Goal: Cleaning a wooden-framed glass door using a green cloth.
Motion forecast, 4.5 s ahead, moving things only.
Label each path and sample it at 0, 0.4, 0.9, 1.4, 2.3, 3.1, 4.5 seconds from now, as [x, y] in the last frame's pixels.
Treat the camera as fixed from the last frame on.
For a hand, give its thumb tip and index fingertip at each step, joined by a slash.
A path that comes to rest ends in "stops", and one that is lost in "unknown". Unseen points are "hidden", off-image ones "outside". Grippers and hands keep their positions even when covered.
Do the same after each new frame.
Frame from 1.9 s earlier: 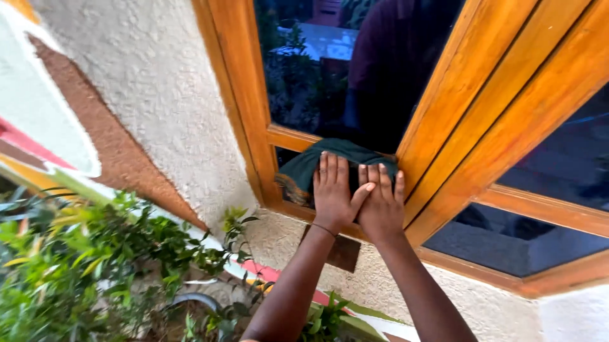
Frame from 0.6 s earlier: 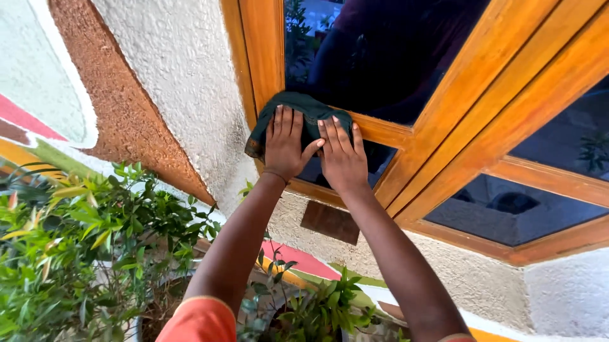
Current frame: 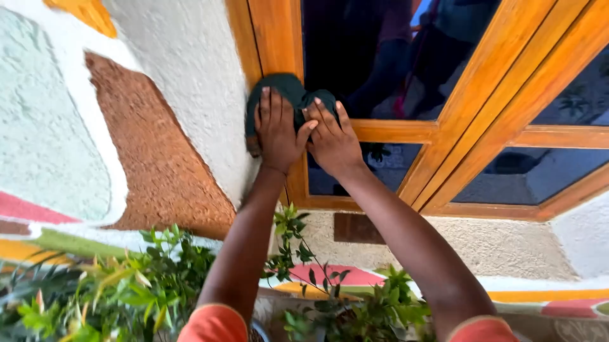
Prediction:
dark green cloth with orange patterned border: [285, 106] [274, 123] [267, 65] [269, 58] [271, 24] outside outside
left hand: [314, 120]/[285, 96] [302, 131]/[276, 109] [308, 74]/[264, 48] [308, 70]/[263, 44] [309, 40]/[267, 9] outside outside
right hand: [309, 140]/[309, 111] [298, 142]/[293, 120] [289, 103]/[286, 66] [292, 105]/[290, 70] [294, 60]/[293, 27] outside unknown

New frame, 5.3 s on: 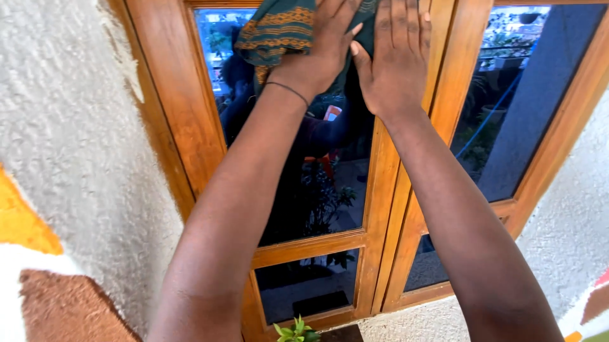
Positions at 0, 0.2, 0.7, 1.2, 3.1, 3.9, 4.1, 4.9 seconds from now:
dark green cloth with orange patterned border: [314, 33] [256, 30] [171, 44] [187, 202] [145, 50] [345, 38] [339, 32] [196, 59]
left hand: [353, 31]/outside [287, 18]/outside [200, 34]/outside [218, 205]/[193, 191] [196, 38]/outside [414, 52]/outside [409, 43]/outside [271, 43]/[204, 5]
right hand: [353, 44]/outside [290, 34]/outside [199, 39]/outside [213, 203]/[199, 181] unknown

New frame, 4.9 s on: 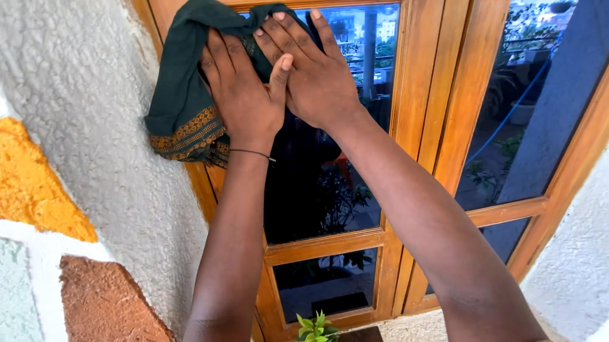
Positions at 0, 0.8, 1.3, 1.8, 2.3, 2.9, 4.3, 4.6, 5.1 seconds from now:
dark green cloth with orange patterned border: [224, 76] [304, 133] [265, 274] [234, 233] [242, 311] [240, 318] [235, 294] [240, 305] [228, 301]
left hand: [294, 58]/[230, 25] [360, 138]/[329, 98] [303, 268]/[275, 246] [271, 243]/[247, 216] [263, 305]/[246, 286] [261, 315]/[243, 296] [254, 311]/[233, 296] [265, 310]/[244, 296] [260, 308]/[231, 296]
right hand: [275, 66]/[262, 31] [344, 121]/[364, 82] [297, 263]/[295, 247] [258, 244]/[261, 224] [267, 304]/[257, 292] [262, 310]/[254, 300] [245, 309]/[242, 280] [242, 332]/[243, 304] [234, 335]/[241, 285]

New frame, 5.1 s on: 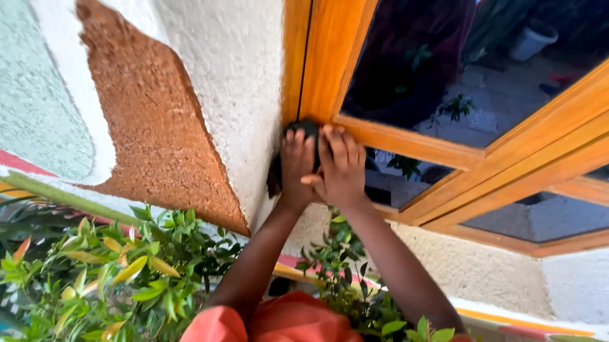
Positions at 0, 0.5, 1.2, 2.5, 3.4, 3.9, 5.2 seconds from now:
dark green cloth with orange patterned border: [301, 147] [297, 174] [289, 190] [286, 191] [354, 229] [365, 233] [481, 229]
left hand: [325, 168]/[305, 144] [316, 180]/[308, 159] [310, 187]/[302, 170] [288, 189]/[267, 180] [348, 225]/[340, 217] [353, 228]/[350, 229] [454, 227]/[450, 232]
right hand: [300, 179]/[320, 139] [292, 203]/[310, 165] [289, 199]/[306, 174] [296, 196]/[304, 195] [358, 229]/[362, 224] [369, 234]/[374, 233] [474, 231]/[510, 231]

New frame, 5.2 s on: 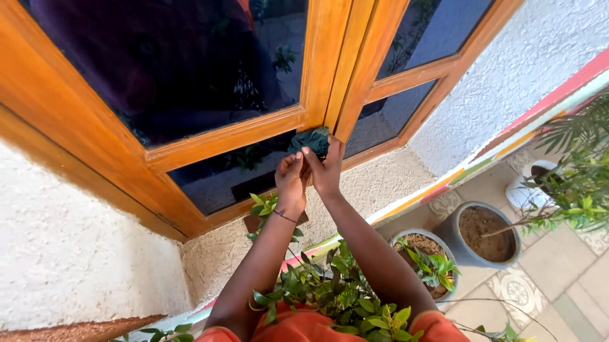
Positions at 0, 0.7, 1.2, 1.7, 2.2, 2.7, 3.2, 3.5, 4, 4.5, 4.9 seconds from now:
dark green cloth with orange patterned border: [311, 143] [337, 72] [374, 32] outside [391, 44] [378, 48] [362, 66] [360, 66] [412, 46] [489, 41] [486, 42]
left hand: [297, 154]/[298, 160] [297, 147]/[279, 128] [397, 101]/[381, 34] unknown
right hand: [303, 149]/[324, 133] [304, 96]/[344, 64] [338, 49]/[383, 14] outside [365, 61]/[388, 32] [358, 70]/[377, 40] [350, 87]/[364, 59] [352, 88]/[361, 61] [402, 70]/[402, 43] [479, 58]/[480, 45] [483, 51]/[484, 43]

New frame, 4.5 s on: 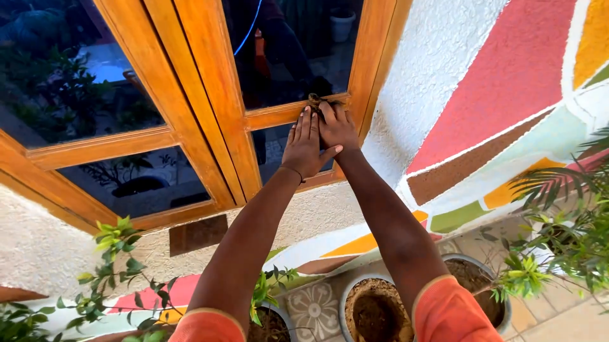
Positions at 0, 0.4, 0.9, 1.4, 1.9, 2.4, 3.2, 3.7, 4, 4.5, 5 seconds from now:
dark green cloth with orange patterned border: [319, 109] [318, 109] [341, 105] [356, 57] [351, 112] [353, 84] [354, 134] [344, 154] [339, 160] [333, 161] [283, 189]
left hand: [341, 148]/[312, 113] [349, 144]/[314, 109] [337, 146]/[331, 109] [359, 103]/[351, 67] [347, 141]/[346, 116] [348, 116]/[347, 93] [353, 164]/[351, 141] [345, 179]/[346, 159] [340, 181]/[344, 164] [335, 185]/[338, 165] [294, 207]/[288, 187]
right hand: [316, 124]/[315, 112] [318, 118]/[317, 110] [336, 107]/[334, 100] [351, 60]/[356, 50] [344, 124]/[348, 113] [343, 95]/[346, 85] [350, 140]/[356, 129] [343, 158]/[350, 149] [340, 163]/[348, 156] [335, 164]/[341, 156] [285, 192]/[287, 185]

